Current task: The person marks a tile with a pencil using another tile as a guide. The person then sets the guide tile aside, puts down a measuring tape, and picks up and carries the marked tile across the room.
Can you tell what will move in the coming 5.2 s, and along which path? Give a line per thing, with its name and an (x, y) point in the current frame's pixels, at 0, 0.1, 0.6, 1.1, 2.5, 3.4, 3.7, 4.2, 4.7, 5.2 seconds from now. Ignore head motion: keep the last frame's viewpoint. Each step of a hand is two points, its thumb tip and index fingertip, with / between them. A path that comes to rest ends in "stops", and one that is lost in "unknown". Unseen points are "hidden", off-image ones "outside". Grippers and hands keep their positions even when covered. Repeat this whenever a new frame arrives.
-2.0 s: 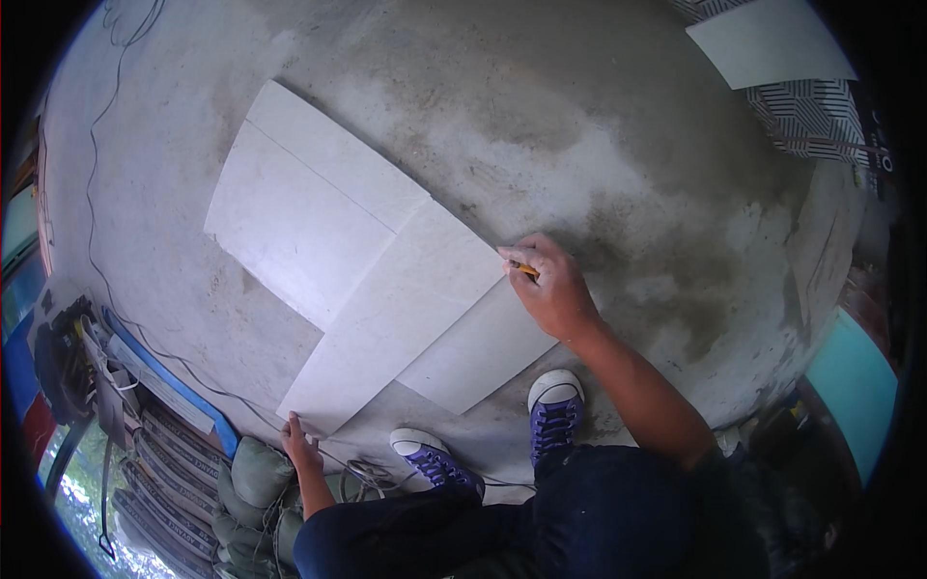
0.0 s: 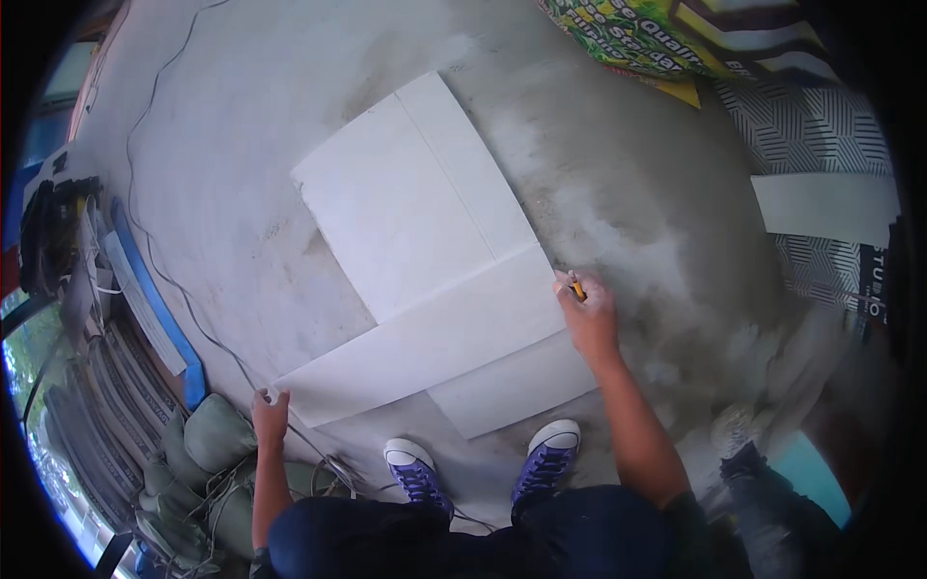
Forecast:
yellow pencil: (578, 289) (578, 292) (558, 288) (575, 333) (590, 330) (586, 331) stops
left hand: (285, 383)/(271, 384) (311, 363)/(294, 345) (503, 349)/(527, 306) (500, 348)/(525, 305) (458, 331)/(447, 288) (375, 336)/(366, 330) (372, 333)/(360, 328) stops
right hand: (562, 280)/(563, 275) (563, 278)/(566, 282) (555, 279)/(556, 278) (568, 328)/(566, 312) (571, 321)/(575, 319) stops

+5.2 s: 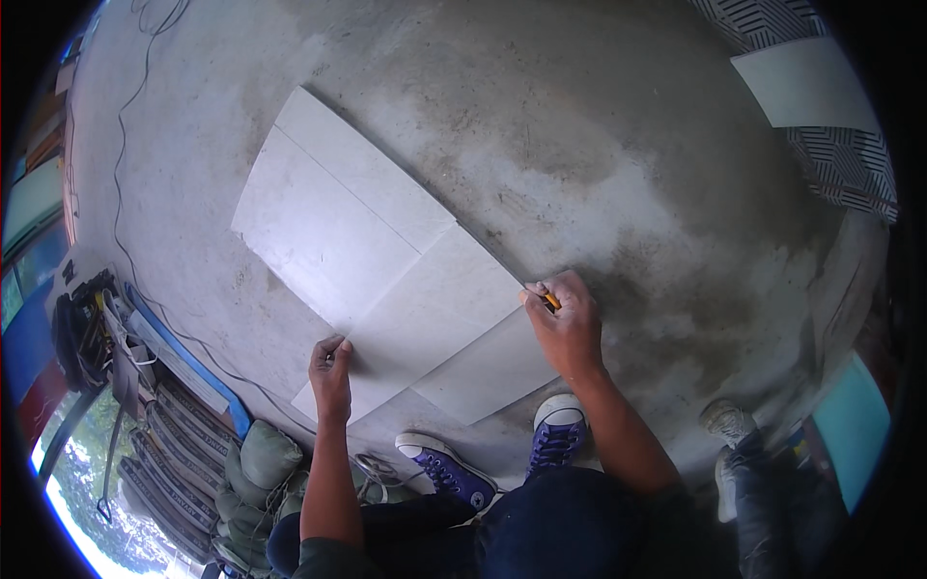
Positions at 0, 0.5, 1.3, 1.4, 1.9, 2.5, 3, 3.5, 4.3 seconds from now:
narrow white tile strip: (420, 321) (419, 322) (413, 320) (410, 321) (415, 328) (399, 342) stops
yellow pencil: (550, 300) (549, 299) (550, 300) (550, 300) (560, 314) (592, 230) (478, 186) stops
left hand: (346, 341)/(345, 338) (345, 341)/(345, 338) (470, 337)/(471, 298) (469, 336)/(471, 297) stops
right hand: (533, 287)/(539, 291) (533, 287)/(540, 293) (533, 289)/(539, 290) (533, 290)/(537, 287) (550, 313)/(539, 285) (589, 184)/(560, 195) (451, 177)/(473, 183) stops

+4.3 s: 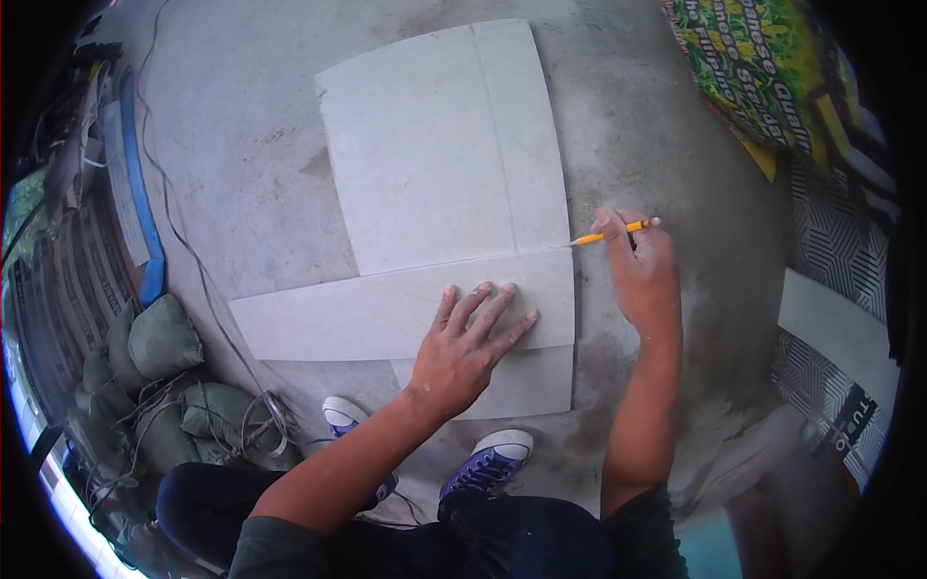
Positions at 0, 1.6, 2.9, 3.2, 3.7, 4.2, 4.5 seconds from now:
yellow pencil: (614, 232) (636, 243) (581, 336) (584, 323) (602, 316) (620, 308) (619, 312)
right hand: (608, 216)/(604, 221) (631, 225)/(625, 235) (566, 336)/(585, 305) (565, 323)/(585, 297) (592, 311)/(613, 290) (590, 312)/(603, 294) (592, 313)/(594, 303)

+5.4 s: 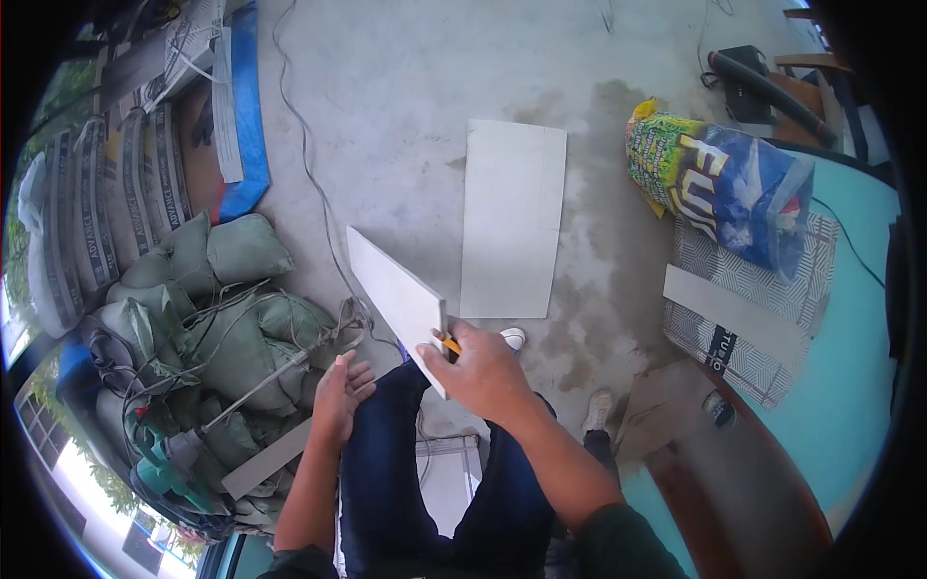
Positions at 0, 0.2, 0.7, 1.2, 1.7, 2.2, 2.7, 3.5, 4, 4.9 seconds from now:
narrow white tile strip: (397, 297) (355, 293) (388, 353) (364, 567) (340, 568) (326, 506) (318, 490) (319, 474) (303, 454) (282, 438)
yellow pencil: (450, 345) (367, 356) (442, 432) outside outside (456, 509) (494, 486) (509, 471) (516, 473) (507, 470)
left hand: (334, 355)/(354, 351) (339, 346)/(380, 340) (417, 386)/(449, 390) outside/(335, 575) outside/(364, 572) (335, 538)/(325, 526) (323, 525)/(313, 514) (313, 511)/(308, 500) (288, 493)/(289, 488) (267, 474)/(246, 472)
right hand: (427, 346)/(446, 343) (355, 356)/(380, 350) (415, 434)/(451, 431) outside/(403, 576) outside (447, 517)/(443, 489) (480, 498)/(489, 471) (491, 484)/(502, 462) stops

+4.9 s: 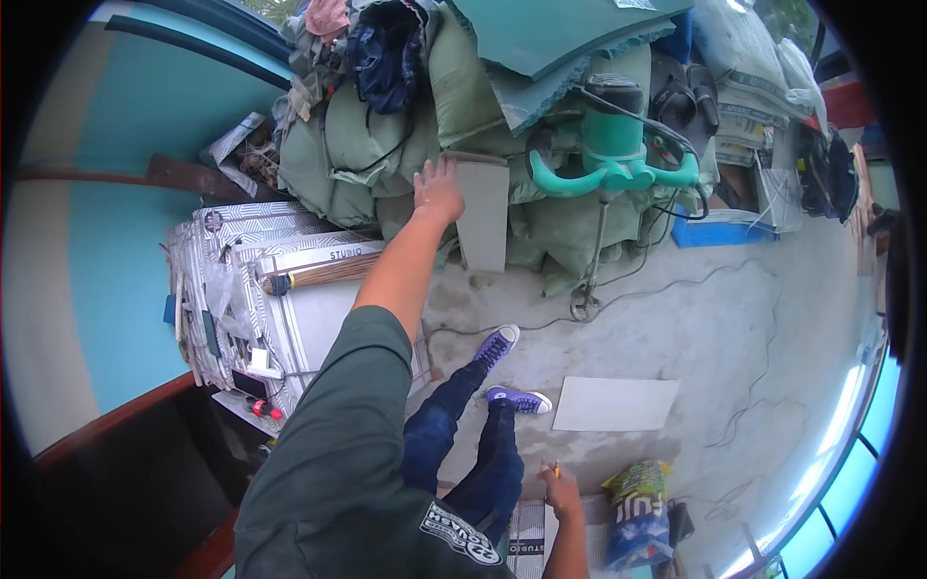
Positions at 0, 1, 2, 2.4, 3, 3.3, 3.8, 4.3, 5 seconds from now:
yellow pencil: (558, 470) (563, 473) (588, 467) (598, 480) (611, 498) (617, 506) (606, 486) (589, 454) (550, 381)
left hand: (454, 193)/(446, 153) (465, 209)/(446, 177) (399, 375)/(399, 376) (409, 402)/(407, 401) (375, 428)/(372, 407) (373, 443)/(371, 426) (378, 477)/(373, 466) (368, 502)/(376, 499) (369, 520)/(367, 512)
right hand: (544, 464)/(543, 460) (552, 467)/(550, 463) (580, 468)/(576, 467) (603, 502)/(598, 501) (600, 508)/(592, 508) (611, 504)/(607, 500) (607, 488)/(607, 483) (573, 457)/(578, 449) (530, 394)/(538, 384)

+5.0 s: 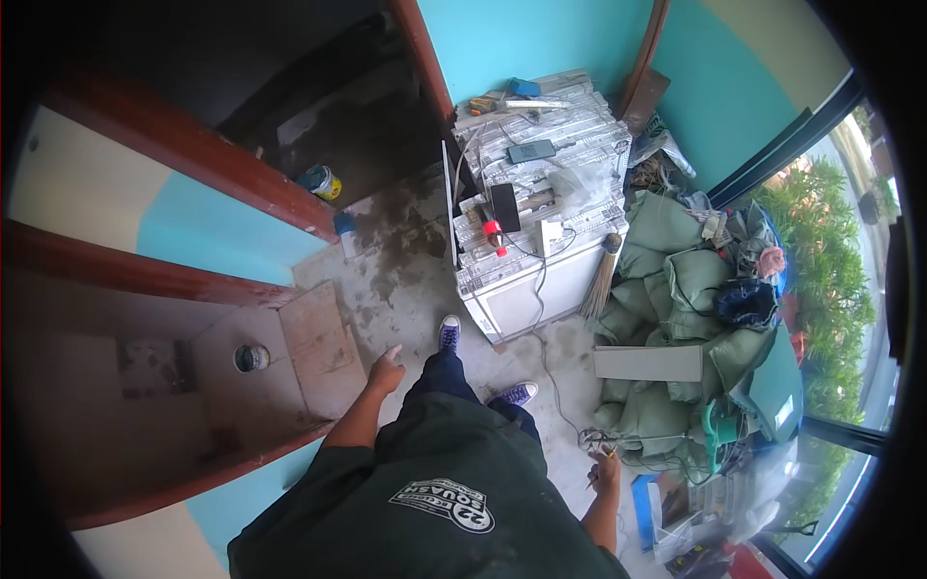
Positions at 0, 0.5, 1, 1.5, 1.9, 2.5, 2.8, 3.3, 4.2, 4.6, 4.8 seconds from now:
cola bottle with red cap: (492, 233) (492, 233) (500, 237) (496, 228) (465, 214) (491, 227) (492, 221) (487, 215) stops
orange and black measuring tape: (481, 104) (481, 104) (481, 104) (481, 104) (481, 104) (481, 104) (481, 104) (481, 104) (489, 106) (477, 94) (459, 118)
left hand: (404, 360)/(402, 351) (446, 275)/(450, 271) (493, 241)/(510, 230) (491, 241)/(501, 226) (485, 228)/(484, 219) (498, 238)/(492, 239) (494, 237)/(485, 242) (481, 144)/(477, 139) (493, 120)/(481, 100) (483, 108)/(469, 88) (461, 126)/(450, 114)
right hand: (599, 446)/(598, 446) (546, 446)/(536, 450) (449, 475)/(448, 472) (425, 475)/(425, 471) (437, 472)/(438, 467) (418, 475)/(417, 478) (437, 441)/(430, 441) (444, 431)/(435, 434) (429, 438)/(426, 440) (430, 432)/(423, 433) (434, 412)/(426, 414)

